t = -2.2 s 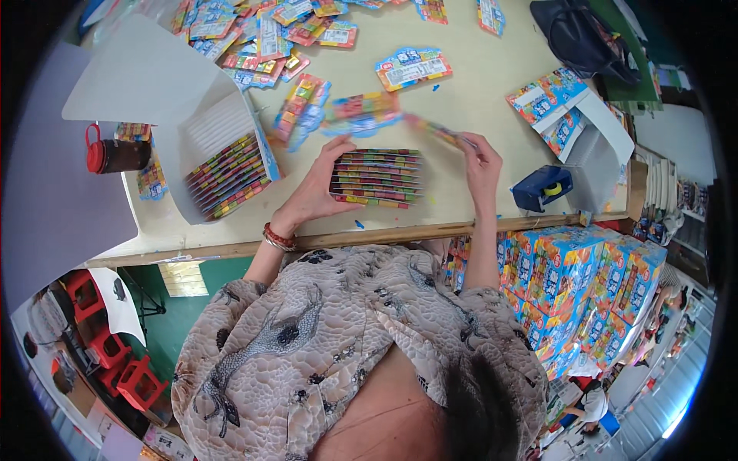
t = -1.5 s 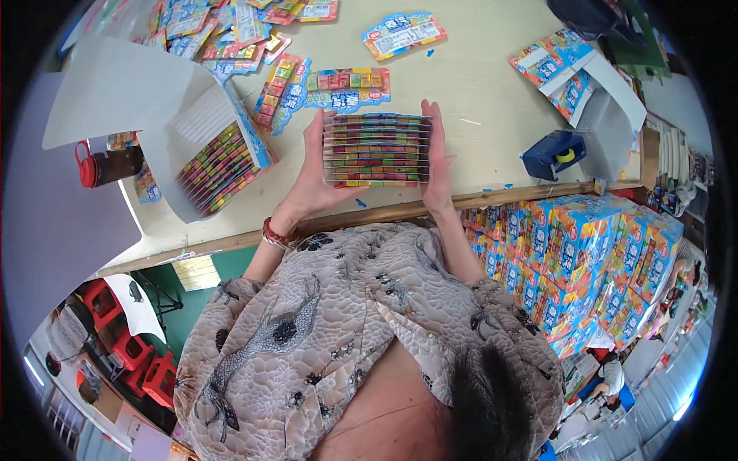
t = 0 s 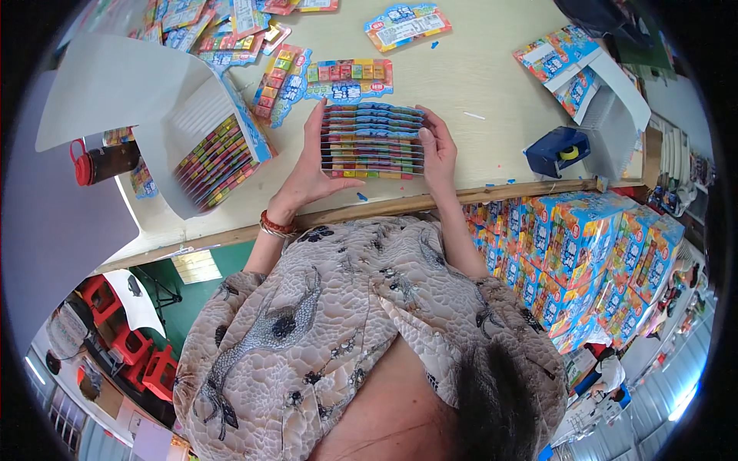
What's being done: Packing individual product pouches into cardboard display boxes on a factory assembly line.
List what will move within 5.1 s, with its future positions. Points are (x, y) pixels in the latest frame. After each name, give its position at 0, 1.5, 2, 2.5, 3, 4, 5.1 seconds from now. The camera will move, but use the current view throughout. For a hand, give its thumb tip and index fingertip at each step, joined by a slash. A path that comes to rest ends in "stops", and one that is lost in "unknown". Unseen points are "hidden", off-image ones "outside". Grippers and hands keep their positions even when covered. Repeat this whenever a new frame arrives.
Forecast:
stack of candy pouches: (372, 142) (204, 98) (212, 98) (204, 94) (312, 74) (386, 94) (379, 81)
colorful cardboard display box: (205, 148) (205, 148) (205, 148) (205, 148) (296, 129) (367, 120) (355, 107)
left hand: (365, 185)/(321, 102) (201, 135)/(163, 91) (204, 132)/(174, 81) (194, 122)/(165, 100) (245, 131)/(246, 115) (322, 150)/(316, 113) (390, 181)/(399, 151)
right hand: (422, 127)/(418, 108) (245, 105)/(212, 49) (234, 102)/(194, 82) (222, 78)/(207, 42) (387, 97)/(380, 48) (379, 63)/(364, 53) (416, 133)/(421, 129)

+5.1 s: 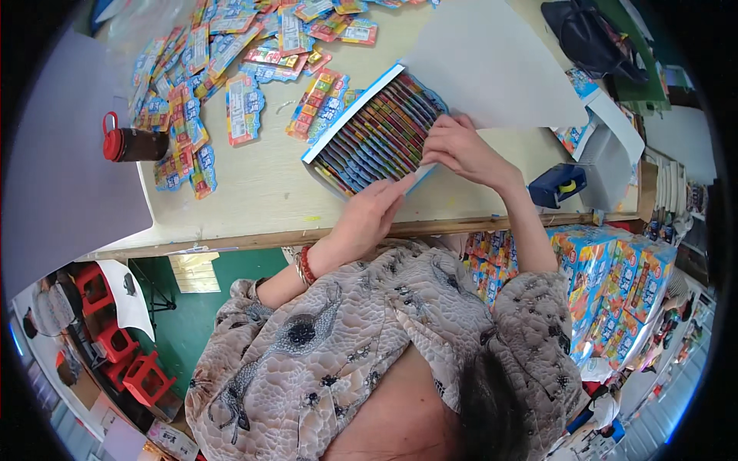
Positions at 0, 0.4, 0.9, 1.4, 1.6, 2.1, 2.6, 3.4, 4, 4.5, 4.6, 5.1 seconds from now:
stack of candy pouches: (400, 115) (409, 112) (408, 83) hidden hidden hidden hidden hidden hidden hidden hidden hidden
colorful cardboard display box: (378, 136) (387, 132) (405, 114) (404, 116) (403, 126) (412, 118) (407, 117) (404, 119) (405, 121) (405, 120) (401, 119) (394, 120)
left hand: (402, 208)/(413, 181) (387, 212)/(399, 183) (440, 167)/(434, 127) (365, 61)/(368, 41) (366, 75)/(386, 61) (359, 168)/(371, 126) (350, 168)/(364, 144) (359, 180)/(376, 155) (371, 184)/(402, 172) (374, 182)/(400, 174) (372, 181)/(398, 174) (364, 181)/(387, 176)
right hand: (429, 166)/(434, 162) (410, 176)/(459, 148) (447, 72)/(452, 73) (462, 90)/(449, 75) (463, 114)/(451, 96) (435, 182)/(451, 136) (435, 184)/(438, 158) (417, 188)/(423, 169) (415, 200)/(423, 176) (408, 195)/(411, 175) (408, 197)/(409, 176) (408, 196)/(397, 179)

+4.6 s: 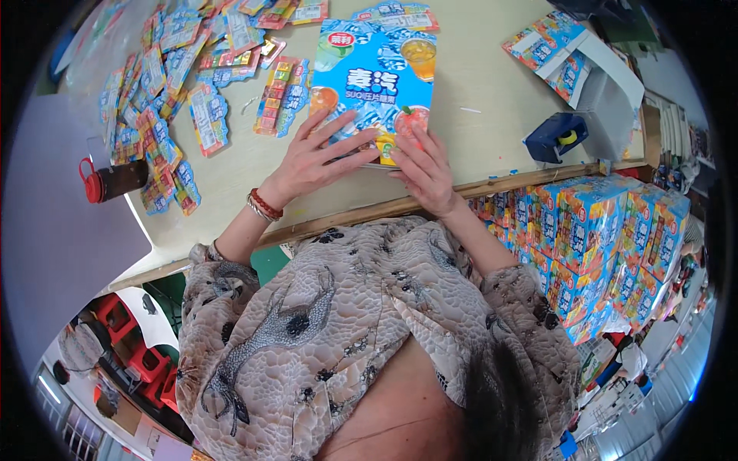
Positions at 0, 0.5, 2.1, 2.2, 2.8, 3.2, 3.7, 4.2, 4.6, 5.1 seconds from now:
piece of clear tape: hidden hidden (525, 155) (522, 152) (399, 157) (395, 158) (390, 156) (389, 152) (391, 149) hidden
left hand: (354, 162)/(378, 151) (346, 163)/(368, 155) (380, 155)/(394, 147) (380, 155)/(395, 146) (381, 160)/(393, 148) (375, 165)/(393, 160) (393, 160)/(398, 119) (400, 134)/(398, 103) (402, 135)/(401, 102) (401, 152)/(406, 121)
right hand: (395, 172)/(391, 151) (396, 171)/(380, 156) (520, 146)/(517, 151) (514, 145)/(511, 150) (402, 156)/(399, 169) (395, 162)/(392, 167) (392, 162)/(386, 163) (392, 158)/(389, 162) (395, 155)/(396, 160) (406, 149)/(471, 108)

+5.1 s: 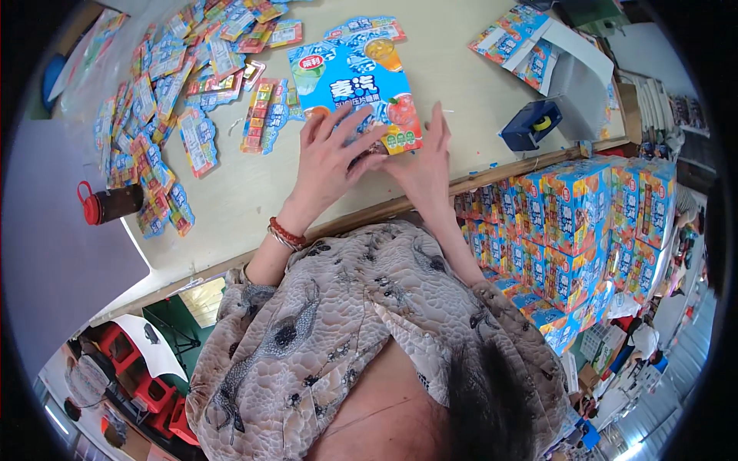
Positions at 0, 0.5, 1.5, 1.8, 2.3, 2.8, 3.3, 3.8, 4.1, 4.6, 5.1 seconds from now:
colorful cardboard display box: (354, 97) (355, 99) (583, 211) (603, 279) (598, 223) (611, 199) (611, 199) (611, 199) (611, 199) hidden hidden
colorful cardboard display box: (521, 46) (521, 46) (521, 46) (521, 46) (521, 46) (521, 46) (519, 40) (533, 50) (459, 35) (352, 78) (334, 85)
left hand: (383, 157)/(384, 126) (341, 119)/(333, 91) (398, 186)/(413, 144) (361, 173)/(376, 151) (364, 182)/(378, 163) (356, 167)/(366, 147) (349, 175)/(356, 156) (373, 158)/(381, 143) (366, 128)/(329, 84) (342, 73)/(294, 59) (331, 88)/(283, 72)
right hand: (389, 156)/(445, 108) (409, 156)/(423, 109) (593, 279)/(595, 259) (602, 320)/(603, 307) (616, 256)/(613, 248) (631, 200)/(635, 200) (493, 41)/(512, 50) (506, 39)/(523, 49) (469, 45)/(476, 41) (376, 91)/(378, 85) (362, 99)/(363, 90)

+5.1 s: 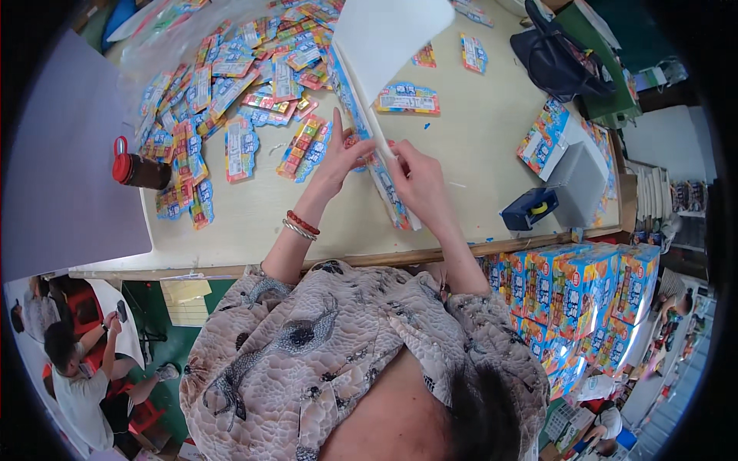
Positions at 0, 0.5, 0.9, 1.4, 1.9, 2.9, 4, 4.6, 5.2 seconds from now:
colorful cardboard display box: (375, 141) (371, 165) (388, 147) (371, 157) (370, 165) (351, 152) (347, 157) stops
left hand: (373, 142)/(332, 116) (368, 148)/(338, 110) (342, 149)/(352, 129) (362, 190)/(349, 156) (343, 195)/(342, 174) (352, 196)/(349, 181) (350, 204)/(346, 181) stops
right hand: (396, 158)/(398, 152) (384, 176)/(386, 164) (435, 158)/(433, 146) (423, 166)/(413, 141) (396, 171)/(369, 148) (560, 186)/(568, 177) (580, 212)/(582, 211) stops

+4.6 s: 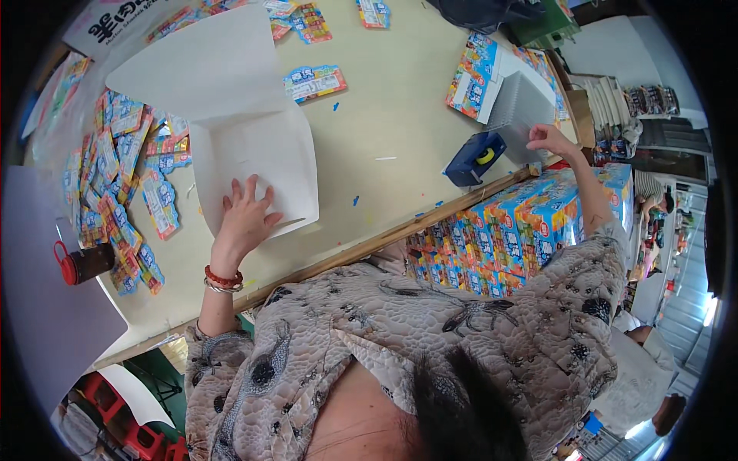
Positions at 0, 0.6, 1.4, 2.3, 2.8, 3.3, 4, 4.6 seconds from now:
colorful cardboard display box: (255, 168) (256, 170) (257, 169) (266, 161) (279, 167) (304, 165) (424, 98) (424, 98)
clear plastic tray insert: (521, 116) (522, 118) (523, 118) (389, 120) (284, 171) (304, 169) (426, 108) (426, 108)
pile of loose candy pouches: (127, 144) (127, 144) (127, 144) (127, 144) (127, 144) (127, 144) (127, 144) (185, 69)
left hand: (277, 217)/(268, 193) (278, 217)/(268, 193) (278, 216)/(269, 193) (274, 213)/(268, 198) (299, 248)/(290, 212) (314, 240)/(325, 221) (196, 127)/(186, 105) (169, 75)/(155, 65)
right hand: (529, 144)/(531, 142) (532, 144)/(533, 144) (532, 141)/(534, 139) (481, 43)/(465, 36) (262, 135)/(250, 127) (352, 138)/(360, 111) (278, 23)/(292, 3) (331, 9)/(346, 7)

